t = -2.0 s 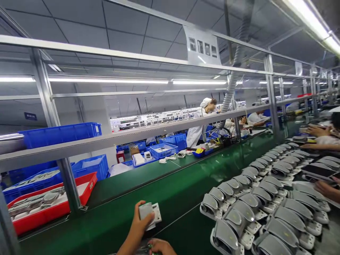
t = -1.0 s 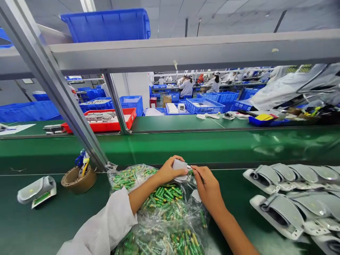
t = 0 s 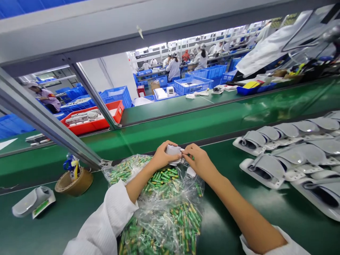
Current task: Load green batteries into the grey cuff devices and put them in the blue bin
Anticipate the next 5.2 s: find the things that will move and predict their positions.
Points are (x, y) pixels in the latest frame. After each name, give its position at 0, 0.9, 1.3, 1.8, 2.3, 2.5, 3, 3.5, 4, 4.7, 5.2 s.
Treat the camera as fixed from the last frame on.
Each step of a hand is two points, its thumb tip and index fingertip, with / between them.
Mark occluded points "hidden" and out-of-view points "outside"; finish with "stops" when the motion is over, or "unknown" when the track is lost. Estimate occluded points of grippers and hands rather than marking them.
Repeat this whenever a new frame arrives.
green battery: hidden (194, 152) (187, 154) (181, 154) (180, 157) (180, 155) (183, 153) hidden hidden (182, 150) (182, 150)
left hand: (182, 156)/(178, 147) (180, 147)/(173, 143) (176, 145)/(170, 141) (178, 147)/(167, 141) (178, 147)/(168, 141) (178, 147)/(167, 141) (180, 151)/(171, 142) stops
right hand: (184, 154)/(183, 156) (194, 141)/(192, 156) (185, 155)/(183, 147) (180, 157)/(182, 157) (178, 161)/(180, 159) (178, 160)/(179, 158) (181, 158)/(184, 158) (182, 159)/(179, 149) (182, 160)/(179, 148) (182, 156)/(181, 151) (180, 155)/(179, 154)

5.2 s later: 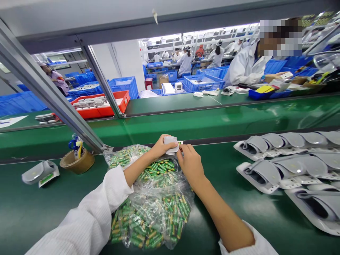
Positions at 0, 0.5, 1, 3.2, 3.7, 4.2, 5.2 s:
grey cuff device: (172, 144) (170, 143) (173, 147) outside outside outside outside
left hand: (179, 144)/(171, 137) (178, 143)/(170, 137) (179, 148)/(173, 137) (190, 152)/(186, 148) (191, 152)/(184, 148) (191, 152)/(184, 148) (190, 158)/(186, 156)
right hand: (178, 149)/(177, 149) (176, 155)/(174, 152) (178, 153)/(181, 144) outside outside unknown

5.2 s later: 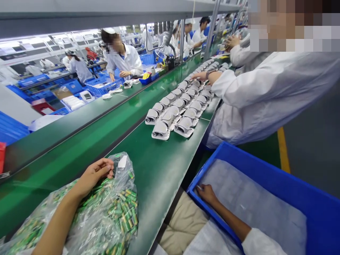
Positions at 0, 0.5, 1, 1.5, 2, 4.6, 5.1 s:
grey cuff device: (198, 188) (198, 192) (201, 195) (198, 192) (198, 192) hidden hidden
right hand: (195, 186)/(198, 193) (198, 189)/(201, 196) (203, 188)/(207, 198) (198, 189)/(200, 196) (200, 187)/(203, 197) unknown

